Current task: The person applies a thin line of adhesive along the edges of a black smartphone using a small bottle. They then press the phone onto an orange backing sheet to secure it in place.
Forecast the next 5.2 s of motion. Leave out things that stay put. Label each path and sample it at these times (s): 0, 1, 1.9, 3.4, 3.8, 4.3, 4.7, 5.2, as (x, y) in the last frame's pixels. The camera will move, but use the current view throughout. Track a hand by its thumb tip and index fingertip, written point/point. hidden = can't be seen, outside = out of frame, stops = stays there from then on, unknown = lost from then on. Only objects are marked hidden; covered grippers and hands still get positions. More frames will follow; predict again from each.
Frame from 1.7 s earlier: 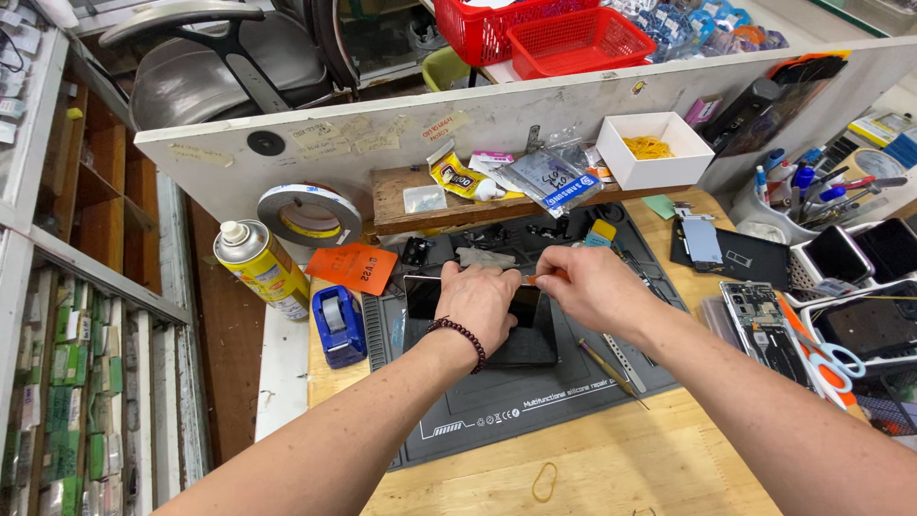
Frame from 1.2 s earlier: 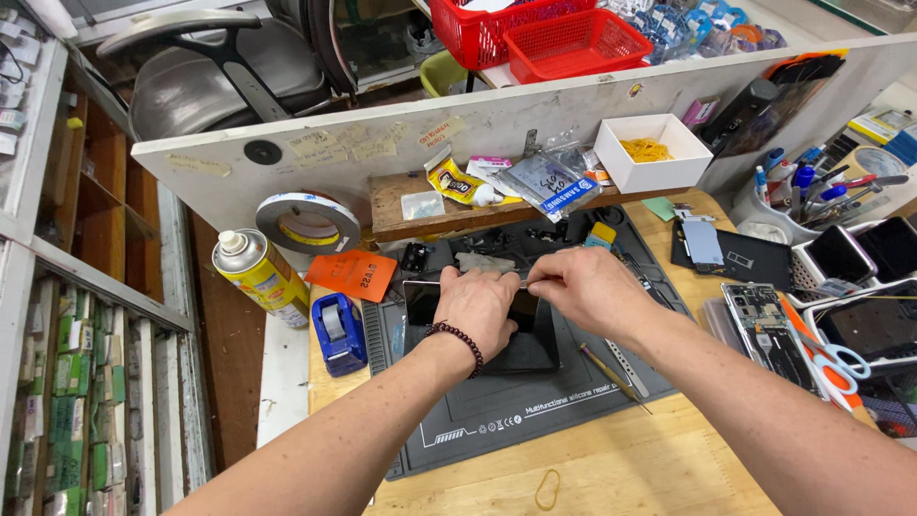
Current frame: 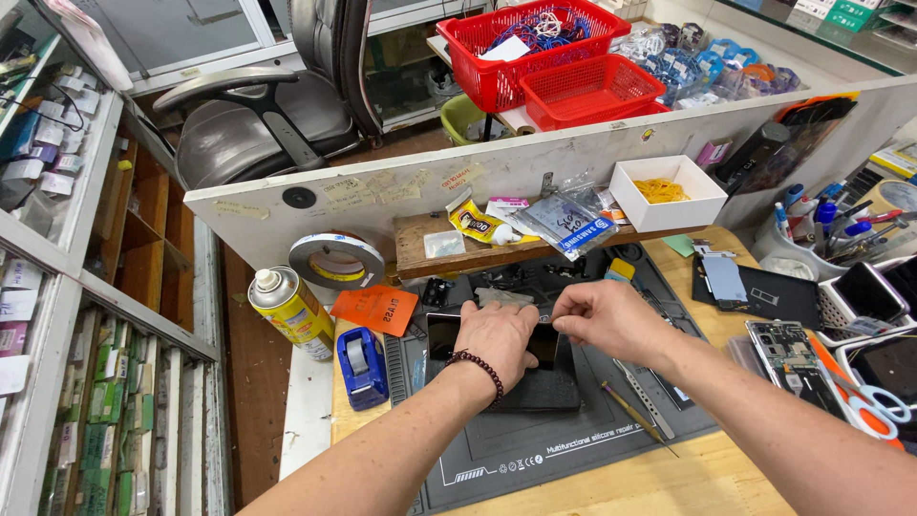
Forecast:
left hand: (531, 363)/(526, 334) (533, 362)/(532, 322) (530, 333)/(539, 324) (529, 343)/(540, 336) (528, 337)/(537, 329) (536, 337)/(540, 321) (535, 337)/(538, 327) (535, 336)/(535, 332)

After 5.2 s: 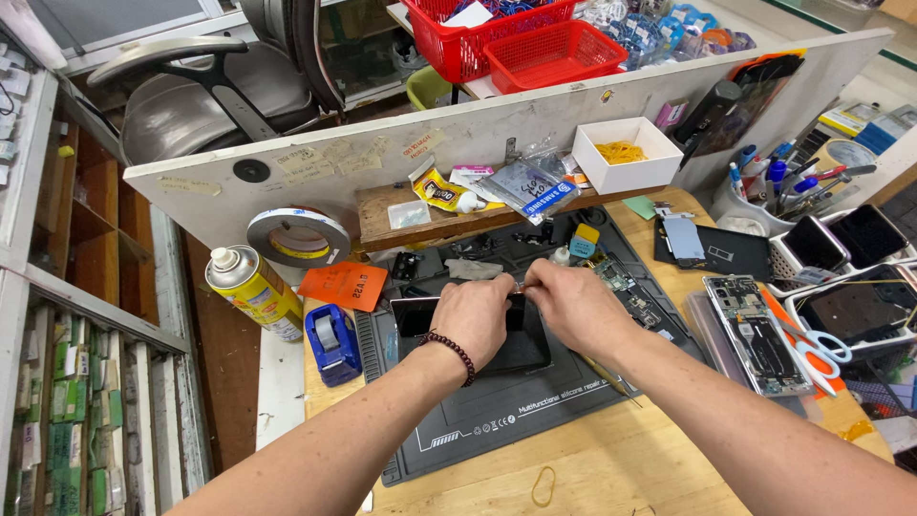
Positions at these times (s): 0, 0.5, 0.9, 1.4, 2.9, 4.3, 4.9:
large orange plastic sheet: (801, 343) (801, 343) (801, 343) (801, 343) (793, 344) (822, 257) (639, 335)
narrow orange plastic strip: (524, 287) (518, 288) (521, 286) hidden (557, 305) (554, 300) (560, 293)
left hand: (504, 303)/(504, 299) (509, 304)/(510, 295) (508, 301)/(510, 291) (508, 299)/(511, 292) (520, 298)/(521, 288) (516, 294)/(515, 285) (532, 280)/(534, 278)
right hand: (525, 291)/(531, 286) (529, 292)/(531, 285) (528, 291)/(530, 290) (527, 289)/(532, 285) (755, 313)/(779, 316) (826, 238)/(840, 249) (632, 277)/(625, 277)

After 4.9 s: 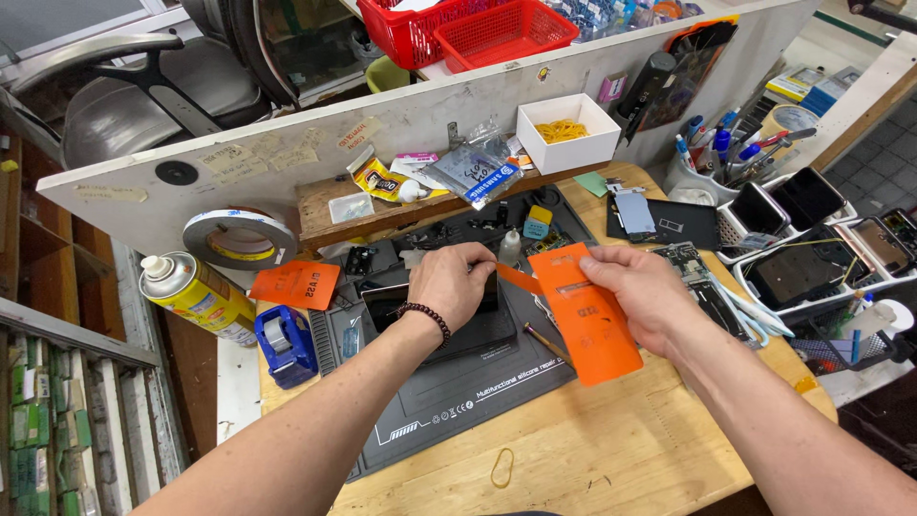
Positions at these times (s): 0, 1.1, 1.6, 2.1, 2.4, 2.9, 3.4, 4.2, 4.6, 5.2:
large orange plastic sheet: (585, 312) (542, 287) (541, 287) (534, 304) (529, 333) (540, 301) (551, 300) (543, 304) (542, 304) (546, 295)
narrow orange plastic strip: (517, 277) (511, 253) (512, 252) (513, 252) (517, 254) (513, 244) (513, 243) (514, 243) (513, 243) (503, 232)
right hand: (586, 255)/(580, 256) (538, 263)/(548, 252) (538, 260)/(546, 250) (526, 268)/(531, 257) (510, 304)/(509, 296) (522, 271)/(518, 256) (527, 276)/(516, 264) (523, 276)/(511, 260) (519, 274)/(508, 261) (508, 274)/(509, 263)

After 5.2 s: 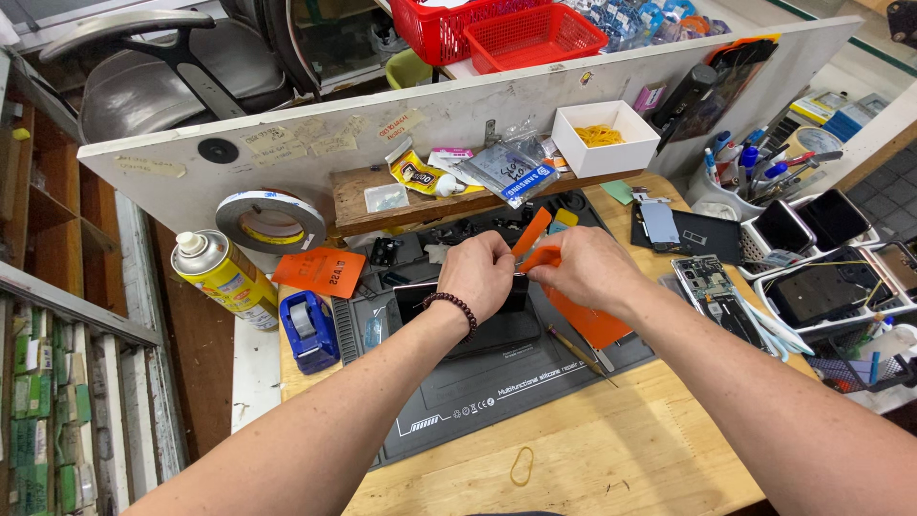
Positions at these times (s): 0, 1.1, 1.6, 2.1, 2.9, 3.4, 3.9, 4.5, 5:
large orange plastic sheet: (580, 297) (564, 271) (587, 294) (582, 289) (577, 284) (564, 272) (558, 274) (561, 279) (551, 274)
narrow orange plastic strip: (532, 232) (534, 237) (534, 230) (608, 208) (621, 233) (630, 251) stops
right hand: (532, 275)/(533, 264) (530, 278)/(530, 266) (528, 261)/(541, 235) (626, 200)/(628, 214) (542, 281)/(539, 269) (537, 284)/(536, 273) stops

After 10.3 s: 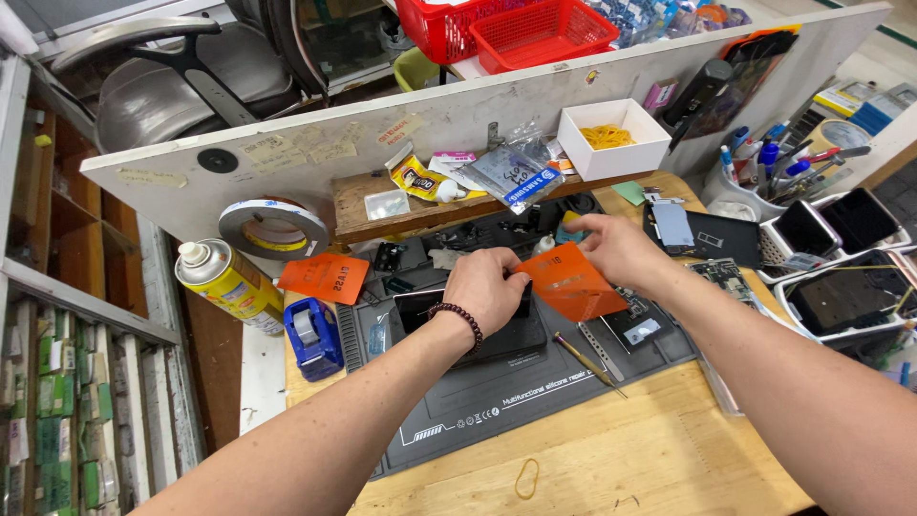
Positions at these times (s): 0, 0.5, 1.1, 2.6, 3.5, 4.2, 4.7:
black smartphone: (463, 305) (461, 300) (459, 295) (461, 296) (458, 322) stops
large orange plastic sheet: (570, 282) (565, 274) (551, 252) (553, 251) (534, 253) (532, 253) (527, 260)
small clear applicator bottle: (545, 245) (596, 224) (569, 285) (563, 296) (538, 299) (542, 301) (565, 317)
left hand: (524, 279)/(517, 277) (513, 288)/(509, 273) (512, 281)/(503, 263) (512, 278)/(503, 262) (496, 288)/(484, 275) (496, 287)/(484, 275) (514, 340)/(466, 299)
right hand: (574, 259)/(565, 235) (584, 234)/(587, 229) (548, 297)/(566, 276) (543, 305)/(562, 292) (519, 304)/(538, 297) (525, 309)/(545, 303) (547, 319)/(561, 310)

